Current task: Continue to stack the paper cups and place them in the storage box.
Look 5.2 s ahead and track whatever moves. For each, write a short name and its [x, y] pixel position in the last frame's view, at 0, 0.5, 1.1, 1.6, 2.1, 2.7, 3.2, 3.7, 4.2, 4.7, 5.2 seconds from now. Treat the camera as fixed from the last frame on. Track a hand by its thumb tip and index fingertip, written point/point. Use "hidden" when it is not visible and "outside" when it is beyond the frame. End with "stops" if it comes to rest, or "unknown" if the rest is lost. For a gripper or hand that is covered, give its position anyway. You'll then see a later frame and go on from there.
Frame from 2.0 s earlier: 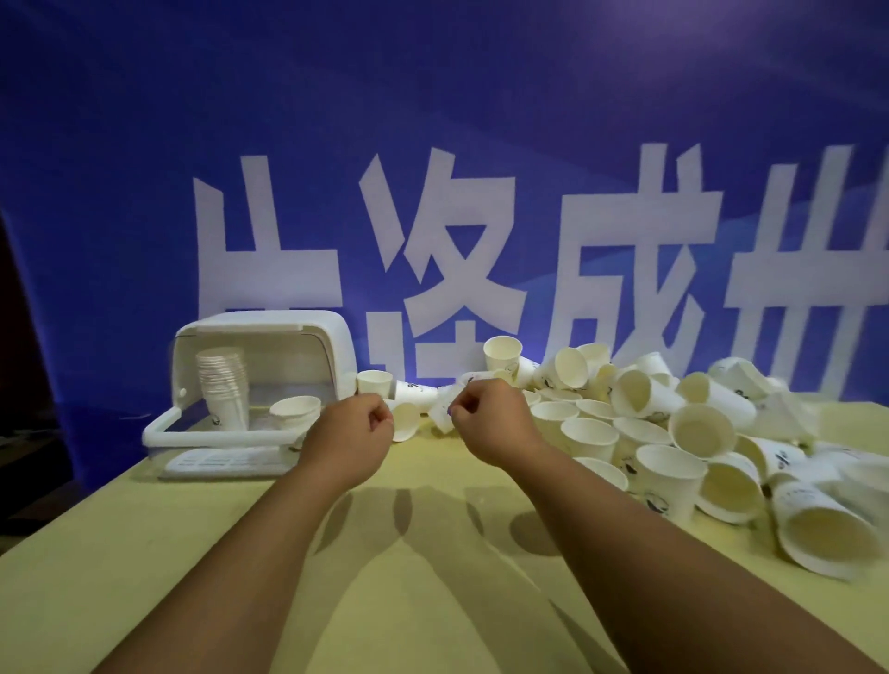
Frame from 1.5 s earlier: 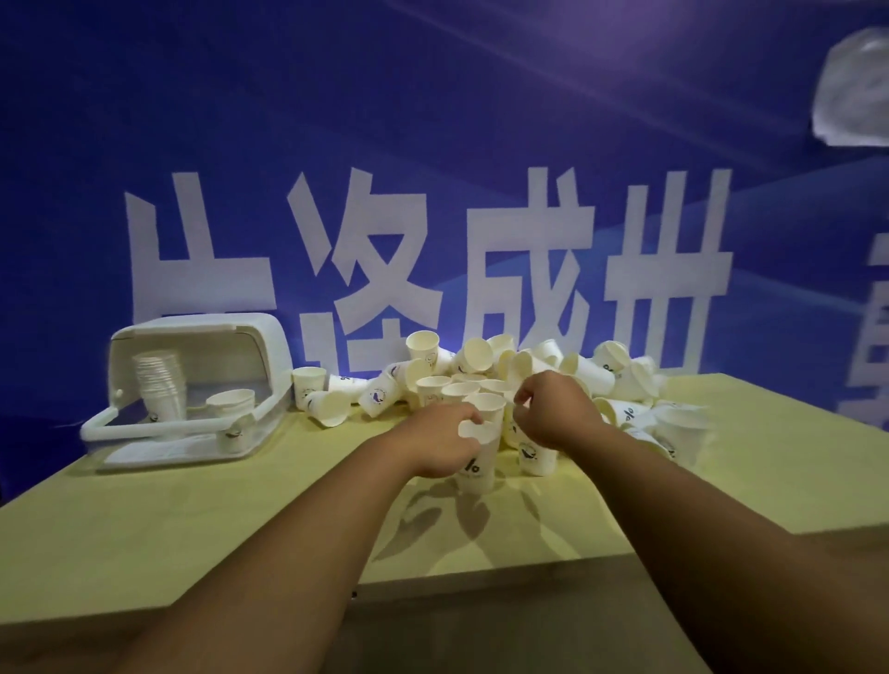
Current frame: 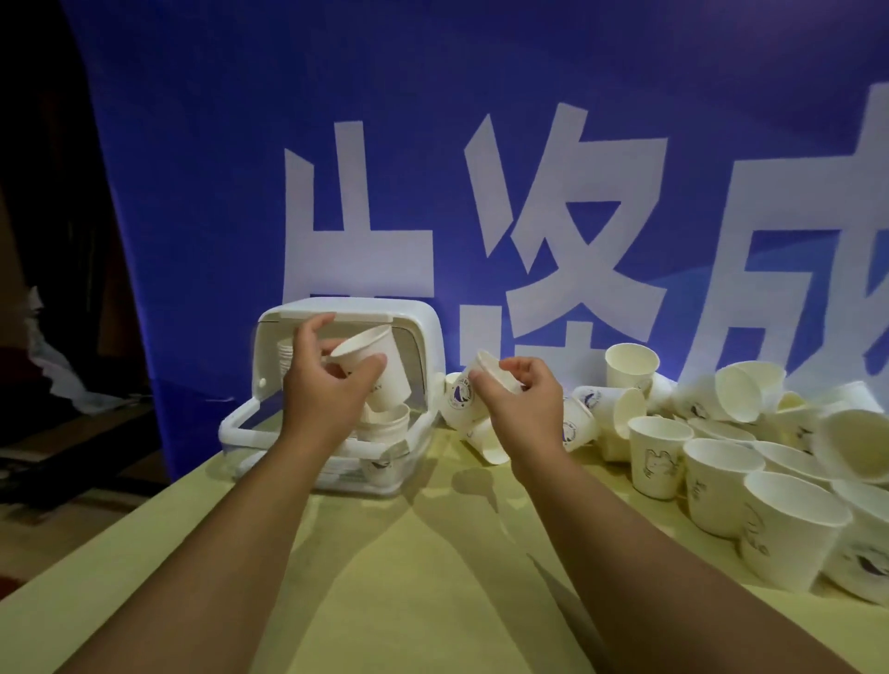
paper cup with percent sign: [372, 367] [381, 405] hidden hidden hidden hidden hidden hidden hidden hidden hidden
paper cup with whale logo: [486, 385] [449, 367] [389, 387] [383, 409] hidden hidden hidden hidden hidden hidden hidden
paper cup with HELLO print: outside outside outside outside outside outside outside outside [783, 521] [491, 473] [372, 365]
paper cup with whale logo: outside outside outside outside outside outside outside outside outside [619, 460] [462, 386]
left hand: [379, 355]/[336, 315] [388, 395]/[347, 352] [385, 425]/[353, 360] [366, 403]/[366, 405] [439, 452]/[433, 484] [797, 569]/[794, 616] outside outside outside/[870, 563] [544, 472]/[482, 410] [393, 349]/[352, 325]
right hand: [474, 364]/[500, 359] [449, 342]/[475, 337] [387, 368]/[416, 345] [398, 402]/[400, 397] [490, 455]/[484, 468] outside outside outside outside [627, 448]/[640, 451] [467, 372]/[481, 383]

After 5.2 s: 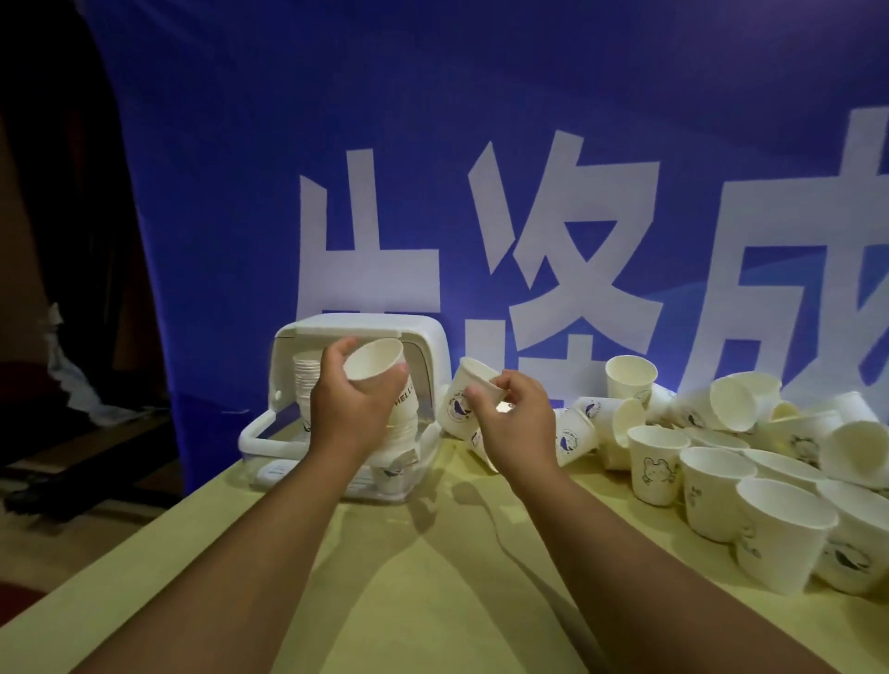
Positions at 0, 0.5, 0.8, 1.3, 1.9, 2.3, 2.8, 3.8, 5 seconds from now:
paper cup with HELLO print: [382, 378] [387, 413] hidden hidden hidden hidden hidden hidden hidden
paper cup with whale logo: [467, 397] [437, 366] [410, 374] [391, 411] hidden hidden hidden hidden hidden
paper cup with HELLO print: hidden hidden hidden hidden hidden hidden outside outside [379, 367]
paper cup with percent sign: hidden hidden hidden hidden hidden outside outside outside [461, 366]
left hand: [402, 363]/[364, 341] [414, 402]/[379, 381] [426, 432]/[390, 391] [373, 397]/[379, 402] [424, 418]/[416, 449] [625, 484]/[617, 524] outside [824, 558]/[803, 533] [389, 364]/[375, 366]
right hand: [471, 384]/[484, 394] [443, 354]/[455, 360] [412, 373]/[423, 371] [410, 404]/[410, 394] [493, 428]/[491, 428] [714, 502]/[710, 506] outside outside [478, 370]/[480, 360]

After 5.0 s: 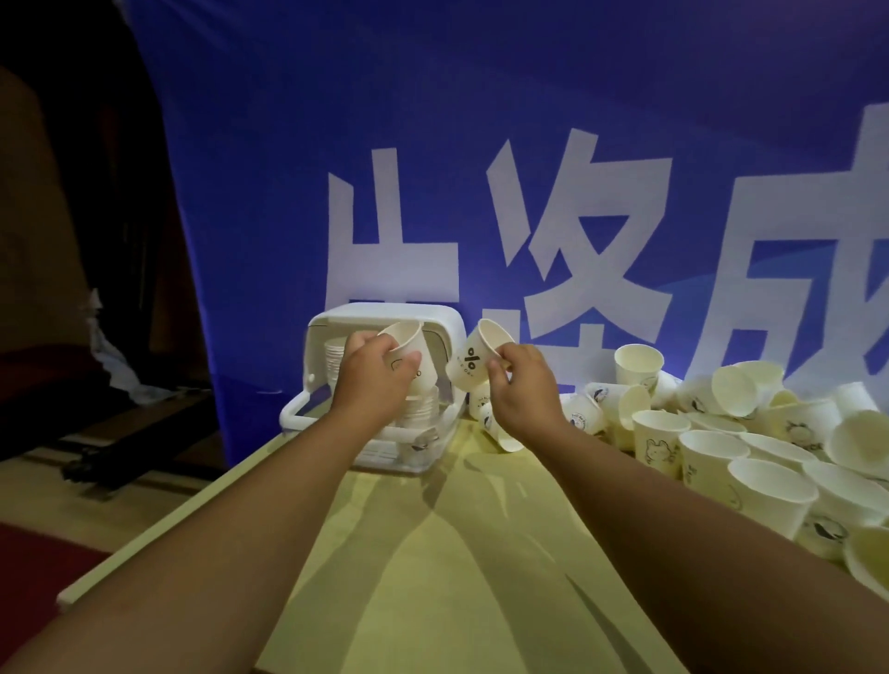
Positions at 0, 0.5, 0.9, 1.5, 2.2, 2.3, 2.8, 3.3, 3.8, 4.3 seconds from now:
paper cup with HELLO print: [410, 356] [418, 384] hidden hidden hidden hidden hidden hidden hidden hidden
paper cup with percent sign: [478, 354] [450, 326] [419, 356] [403, 385] hidden hidden hidden hidden hidden hidden
paper cup with percent sign: [871, 559] [871, 559] [871, 559] [871, 559] [871, 559] [871, 559] [846, 540] [840, 542] [709, 478] [499, 457]
white paper cup: hidden hidden hidden hidden outside outside outside outside outside [652, 487]
left hand: [413, 352]/[401, 353] [415, 376]/[406, 378] [422, 401]/[389, 355] [388, 414]/[392, 418] [605, 502]/[592, 515] [658, 522]/[645, 536] outside outside [830, 530]/[771, 543] [546, 476]/[492, 425]
right hand: [493, 357]/[496, 348] [464, 342]/[464, 327] [431, 367]/[430, 354] [433, 421]/[422, 375] [688, 507]/[694, 532] [765, 531]/[773, 560] outside outside outside [603, 472]/[660, 417]

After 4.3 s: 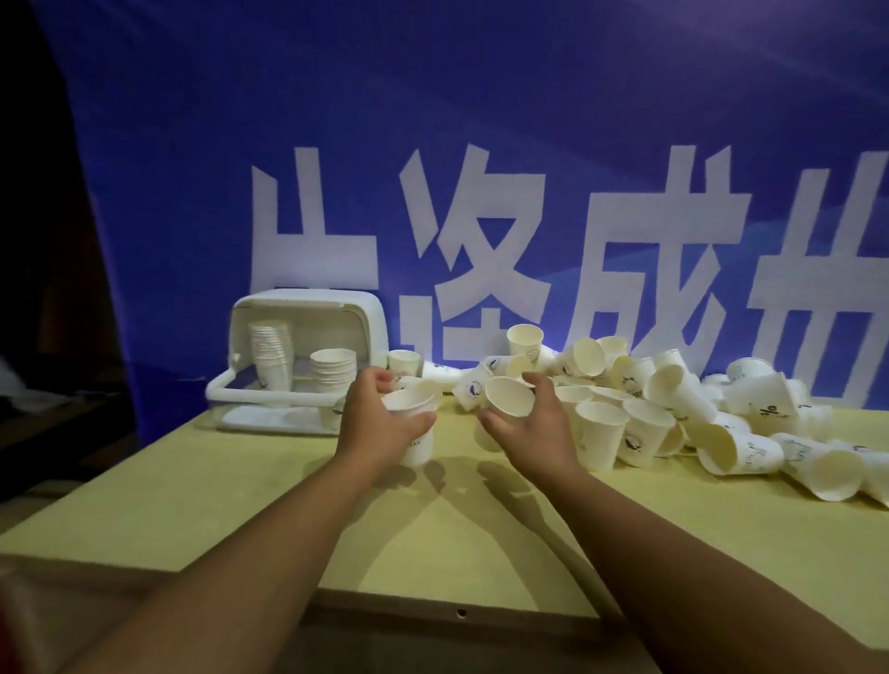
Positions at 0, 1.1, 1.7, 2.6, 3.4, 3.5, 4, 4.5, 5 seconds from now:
paper cup with percent sign: [413, 421] [327, 336] hidden hidden hidden hidden hidden hidden hidden
white paper cup: [506, 410] [390, 314] [343, 330] [337, 349] hidden hidden hidden hidden hidden
left hand: [435, 413]/[395, 377] [344, 333]/[310, 300] [346, 373]/[312, 324] [318, 341]/[316, 352] [481, 451]/[476, 461] [516, 460]/[512, 469] [716, 530]/[708, 501] [848, 530]/[824, 469] [837, 521]/[800, 446]
right hand: [477, 407]/[521, 367] [375, 301]/[413, 290] [333, 323]/[366, 295] [370, 345]/[362, 348] [525, 422]/[510, 430] [567, 437]/[552, 448] [814, 522]/[783, 521] [879, 501]/[860, 475] outside/[880, 476]

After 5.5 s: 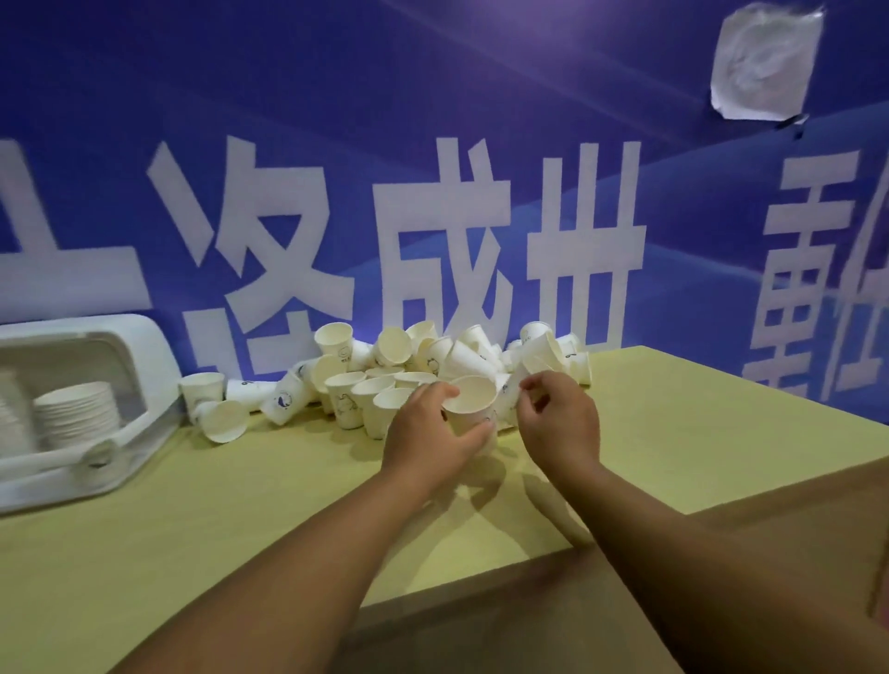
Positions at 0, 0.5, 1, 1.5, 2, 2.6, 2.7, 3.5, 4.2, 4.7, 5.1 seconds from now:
paper cup with animal drawing: [471, 407] [222, 429] [38, 376] [57, 371] [81, 391] hidden hidden hidden hidden hidden hidden
paper cup with whale logo: [515, 395] [305, 392] [158, 353] [119, 326] [84, 322] [59, 382] [60, 386] [55, 383] hidden hidden hidden
left hand: [492, 420]/[457, 384] [240, 430]/[192, 393] [49, 373]/outside [54, 370]/outside [86, 406]/[41, 371] [41, 385]/[39, 371] [41, 388]/[38, 378] [66, 429]/[62, 455] [372, 463]/[367, 471] [464, 440]/[438, 378] [450, 425]/[443, 428]
right hand: [523, 390]/[520, 385] [314, 384]/[312, 380] [186, 348]/[184, 347] [150, 326]/[148, 321] [121, 325]/[116, 318] [103, 370]/[103, 366] [102, 376]/[104, 369] [171, 408]/[175, 404] [455, 439]/[451, 449] [490, 418]/[541, 398] [508, 390]/[551, 385]

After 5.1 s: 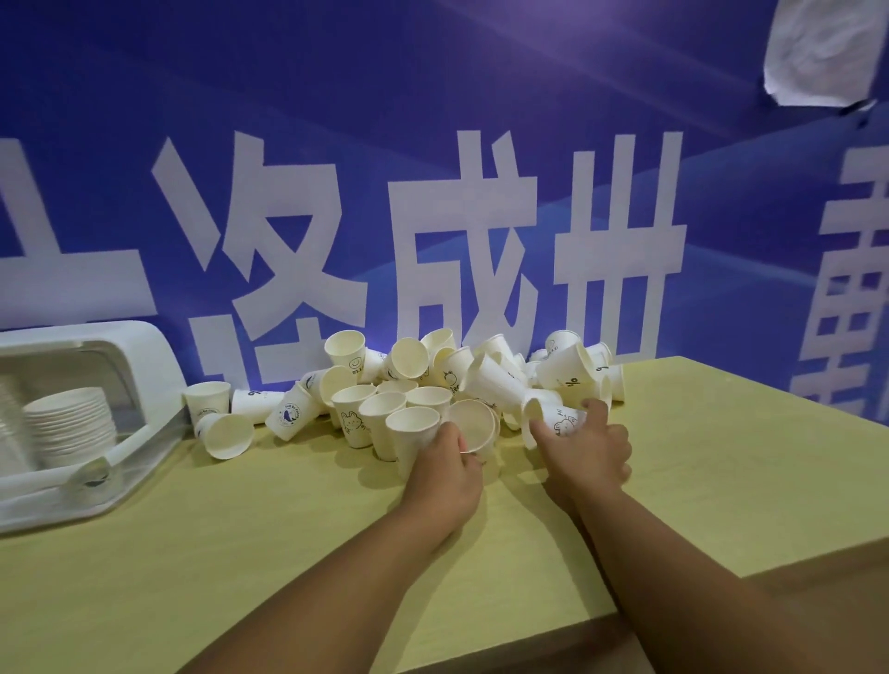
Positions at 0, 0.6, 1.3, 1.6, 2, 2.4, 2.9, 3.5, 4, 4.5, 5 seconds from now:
stack of paper cups with whale logo: [76, 446] [76, 446] [76, 446] [76, 446] [76, 446] [76, 446] [76, 446] [64, 438] [43, 434] [43, 421] [46, 417]
paper cup with whale logo: [469, 429] [371, 454] [99, 493] [53, 462] outside [47, 380] [72, 398] hidden hidden hidden hidden
paper cup with doodle print: [553, 424] [486, 433] [226, 422] [179, 404] [123, 360] [110, 340] [74, 344] [46, 392] hidden hidden hidden
left hand: [468, 450]/[460, 453] [367, 448]/[345, 467] [113, 469]/[52, 449] [64, 438]/[25, 418] outside [43, 370]/[7, 347] [93, 425]/[43, 379] [87, 436]/[26, 372] [64, 441]/[16, 383] [67, 423]/[15, 394] [55, 424]/[31, 386]
right hand: [535, 411]/[583, 405] [511, 384]/[492, 411] [199, 416]/[229, 422] [152, 410]/[196, 399] [94, 360]/[145, 349] [80, 344]/[131, 329] [44, 360]/[113, 313] [79, 373]/[89, 369] [81, 404]/[81, 387] [94, 424]/[92, 435] [105, 428]/[102, 437]

